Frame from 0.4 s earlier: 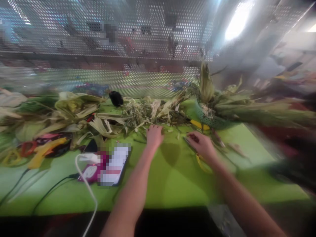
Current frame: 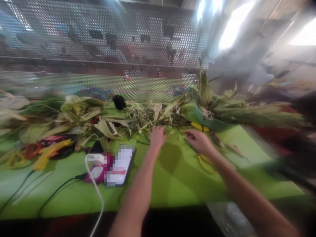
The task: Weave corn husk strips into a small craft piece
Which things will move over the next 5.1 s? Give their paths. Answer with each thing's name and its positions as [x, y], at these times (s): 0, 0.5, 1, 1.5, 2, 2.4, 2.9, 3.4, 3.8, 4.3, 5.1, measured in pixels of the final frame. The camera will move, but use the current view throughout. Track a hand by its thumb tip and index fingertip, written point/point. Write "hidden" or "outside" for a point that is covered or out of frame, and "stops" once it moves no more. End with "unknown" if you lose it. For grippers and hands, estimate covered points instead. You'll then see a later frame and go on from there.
bundle of pale corn husks: [171, 109] [171, 109] [171, 109] [170, 111] [169, 114] [165, 108] [168, 103] [164, 103] [164, 104] [160, 108] [162, 108]
left hand: [165, 134]/[165, 129] [165, 134]/[165, 129] [165, 134]/[164, 129] [162, 127]/[161, 129] unknown
right hand: [186, 137]/[183, 133] [171, 126]/[169, 121] [175, 118]/[172, 115] [178, 115]/[175, 112] [180, 119]/[174, 116] [184, 125]/[180, 119] [174, 118]/[173, 119] [172, 122]/[173, 122] [172, 124]/[172, 120] [170, 126]/[170, 123] [168, 129]/[171, 135]

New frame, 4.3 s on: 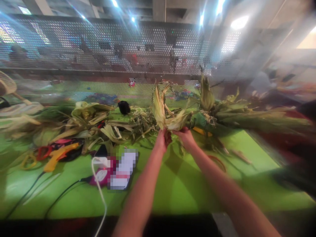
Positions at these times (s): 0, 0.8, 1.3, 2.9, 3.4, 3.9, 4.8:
bundle of pale corn husks: [163, 113] [164, 114] [169, 115] [168, 113] [164, 111] [163, 113] [163, 100]
single wide corn husk leaf: hidden hidden hidden hidden hidden [168, 136] [177, 153]
left hand: [167, 126]/[167, 131] [168, 127]/[167, 133] [171, 128]/[170, 131] [169, 129]/[166, 131] [167, 126]/[167, 129] [165, 126]/[165, 129] [165, 112]/[163, 117]
right hand: [172, 131]/[173, 128] [171, 134]/[173, 140] [170, 141]/[174, 149] [171, 120]/[174, 123] [172, 121]/[172, 117] [170, 139]/[170, 140] [181, 159]/[178, 159]

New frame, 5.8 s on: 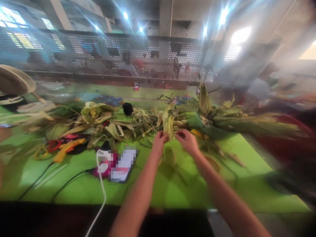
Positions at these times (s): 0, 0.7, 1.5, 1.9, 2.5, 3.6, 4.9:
single wide corn husk leaf: [170, 127] [177, 135] [182, 131] [182, 129] [179, 131] [177, 142] [168, 154]
left hand: [169, 135]/[167, 134] [173, 135]/[170, 136] [175, 137]/[173, 135] [179, 139]/[176, 135] [176, 138]/[175, 139] [174, 136]/[173, 136] [177, 140]/[179, 141]
right hand: [176, 135]/[177, 134] [180, 136]/[182, 139] [181, 136]/[183, 139] [180, 137]/[179, 135] [181, 137]/[184, 133] [181, 137]/[181, 134] [178, 142]/[176, 135]

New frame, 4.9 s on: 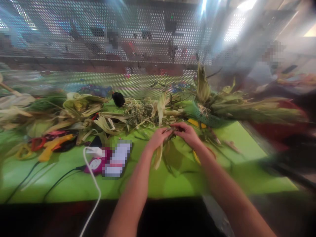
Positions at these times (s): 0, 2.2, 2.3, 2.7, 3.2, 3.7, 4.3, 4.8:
single wide corn husk leaf: [163, 146] [167, 144] [168, 144] [170, 136] [170, 136] [164, 133] [169, 130] [172, 125]
left hand: [172, 131]/[174, 132] [166, 125]/[167, 123] [167, 126]/[167, 124] [169, 126]/[167, 124] [168, 128]/[167, 130] [163, 127]/[162, 130] [168, 128]/[166, 128] [170, 131]/[166, 132]

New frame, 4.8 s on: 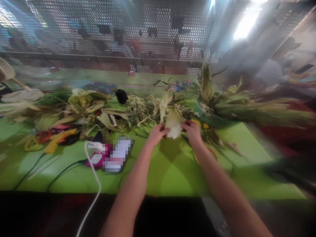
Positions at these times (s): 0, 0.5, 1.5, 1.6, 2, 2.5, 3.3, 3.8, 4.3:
single wide corn husk leaf: [173, 124] [168, 119] [167, 122] [167, 123] [167, 122] [168, 122] [167, 122] [167, 121] [152, 121]
left hand: [170, 129]/[167, 130] [166, 125]/[163, 128] [171, 129]/[169, 128] [171, 129]/[169, 129] [172, 129]/[170, 130] [173, 129]/[171, 132] [172, 129]/[171, 131] [174, 128]/[172, 130] [150, 118]/[151, 117]
right hand: [180, 123]/[183, 125] [172, 130]/[175, 130] [172, 129]/[175, 130] [172, 129]/[175, 131] [172, 130]/[175, 132] [174, 131]/[175, 133] [174, 131]/[176, 133] [175, 130]/[175, 130] unknown

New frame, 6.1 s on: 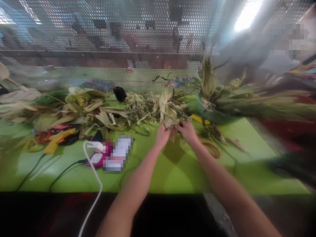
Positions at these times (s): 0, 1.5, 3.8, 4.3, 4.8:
single wide corn husk leaf: [170, 118] [149, 109] [141, 113] [161, 112] [171, 116]
thin corn husk strips: hidden [186, 112] [183, 126] [184, 122] [186, 118]
left hand: [173, 126]/[172, 124] [155, 119]/[154, 120] [137, 115]/[137, 118] [162, 120]/[162, 122] [175, 126]/[172, 126]
right hand: [174, 126]/[178, 129] [180, 121]/[181, 121] [185, 120]/[187, 123] unknown

